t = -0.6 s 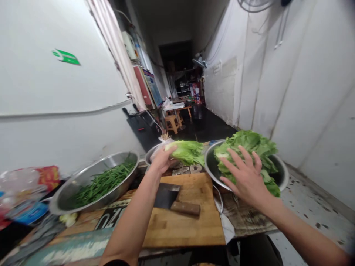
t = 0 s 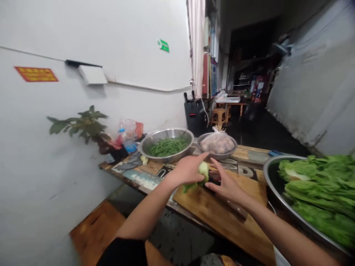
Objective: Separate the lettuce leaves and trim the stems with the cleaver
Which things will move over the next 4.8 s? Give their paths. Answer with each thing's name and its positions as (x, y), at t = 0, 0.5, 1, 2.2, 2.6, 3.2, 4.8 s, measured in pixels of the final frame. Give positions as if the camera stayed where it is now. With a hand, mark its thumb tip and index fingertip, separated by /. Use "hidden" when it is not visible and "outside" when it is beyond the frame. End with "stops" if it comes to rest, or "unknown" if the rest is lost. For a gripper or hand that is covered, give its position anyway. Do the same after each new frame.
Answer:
small pale lettuce head: (201, 174) (212, 172) (210, 178) (228, 184) (218, 177) (242, 181) (241, 175)
left hand: (205, 178)/(211, 154) (217, 182)/(211, 155) (215, 181)/(208, 158) (232, 169)/(226, 176) (224, 166)/(221, 173) (230, 168)/(223, 164) (248, 165)/(242, 161)
right hand: (210, 185)/(213, 161) (210, 173)/(212, 169) (217, 181)/(217, 169) unknown

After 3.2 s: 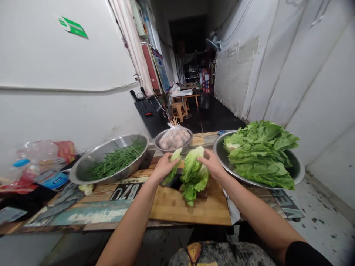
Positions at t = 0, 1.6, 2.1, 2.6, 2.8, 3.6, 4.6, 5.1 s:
cleaver with wooden handle: (176, 181) (176, 181) (176, 181) (176, 181) (176, 181) (176, 181) (176, 181) (172, 164)
small pale lettuce head: (194, 166) (190, 162) (184, 167) (166, 167) (178, 169) (147, 181) (156, 197) (160, 197)
bunch of loose lettuce leaves: (190, 192) (190, 192) (190, 192) (196, 180) (197, 179) (188, 177) (189, 168) (185, 159)
left hand: (182, 159)/(177, 157) (190, 152)/(189, 148) (181, 153)/(183, 157) (176, 158)/(172, 166) (185, 156)/(185, 156) (156, 175)/(156, 169) (158, 200)/(159, 190) (162, 199)/(163, 189)
right hand: (197, 158)/(197, 150) (196, 148)/(193, 148) (199, 157)/(201, 161) (203, 158)/(199, 160) (201, 157)/(196, 152) (213, 196)/(192, 175) (191, 186)/(183, 181) (183, 171)/(178, 157)

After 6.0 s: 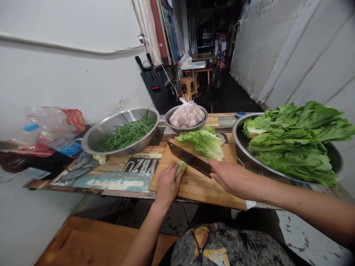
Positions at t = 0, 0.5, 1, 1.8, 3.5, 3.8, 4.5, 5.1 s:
cleaver with wooden handle: (194, 162) (191, 163) (217, 160) (217, 178) hidden (213, 177) stops
small pale lettuce head: (180, 169) (178, 170) (177, 145) (173, 150) stops
green lettuce head: hidden hidden hidden hidden hidden (289, 140) (273, 110) (192, 168)
small lettuce stem piece: hidden hidden (185, 161) (164, 167) (325, 175) hidden hidden hidden
left hand: (182, 171)/(179, 165) (179, 173)/(178, 168) (178, 148)/(176, 142) (161, 169)/(162, 161) unknown
right hand: (211, 174)/(211, 172) (206, 174)/(205, 170) (234, 178)/(230, 175) (236, 193)/(230, 187) (338, 184)/(338, 178) outside (319, 172)/(320, 156) (204, 182)/(202, 159)

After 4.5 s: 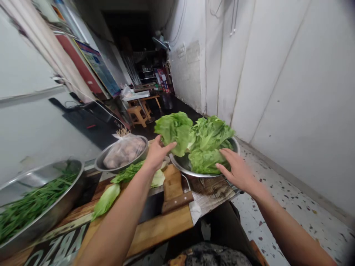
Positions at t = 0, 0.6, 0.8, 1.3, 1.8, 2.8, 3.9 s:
cleaver with wooden handle: (159, 205) (159, 205) (159, 205) (153, 202) (148, 206) (137, 218) (184, 208)
green lettuce head: (175, 132) (110, 218) (115, 249) (124, 233) (115, 236) (120, 240) (62, 233)
small lettuce stem piece: hidden hidden hidden hidden hidden (133, 208) (140, 198)
left hand: (176, 143)/(170, 135) (104, 262)/(95, 249) (116, 259)/(110, 225) (127, 246)/(115, 223) (118, 246)/(108, 226) (122, 250)/(117, 226) (138, 202)/(143, 186)
right hand: (217, 164)/(219, 150) (130, 225)/(133, 196) (120, 241)/(120, 228) (173, 199)/(162, 196) unknown

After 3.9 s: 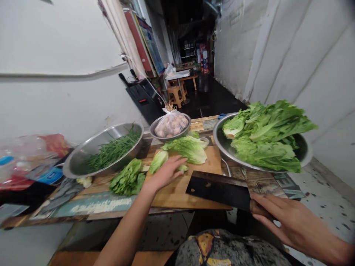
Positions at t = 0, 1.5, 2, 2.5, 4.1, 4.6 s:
cleaver with wooden handle: (227, 193) (211, 185) (211, 185) (211, 185) (213, 180) (207, 179)
green lettuce head: hidden (279, 152) (279, 137) (201, 160) (173, 186) (171, 187)
left hand: (182, 171)/(185, 159) (260, 165)/(259, 147) (246, 142)/(245, 135) (191, 159)/(197, 160) (180, 192)/(168, 180) (180, 192)/(170, 180)
right hand: (258, 213)/(250, 197) (297, 164)/(301, 160) (306, 178)/(304, 169) (216, 181)/(214, 155) (242, 197)/(240, 196) (232, 194)/(236, 198)

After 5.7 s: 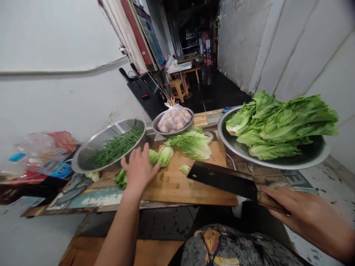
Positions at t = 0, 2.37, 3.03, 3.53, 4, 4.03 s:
cleaver with wooden handle: (233, 184) (204, 177) (208, 177) (210, 176) (228, 176) (225, 177)
green lettuce head: (149, 159) (142, 165) stops
large green lettuce head: (297, 122) (299, 119) (191, 182) (175, 188) (177, 181) (177, 181)
right hand: (270, 206)/(262, 192) (286, 121)/(276, 118) (198, 184)/(196, 158) (235, 187)/(218, 181) (258, 199)/(249, 193) (252, 198)/(247, 196)

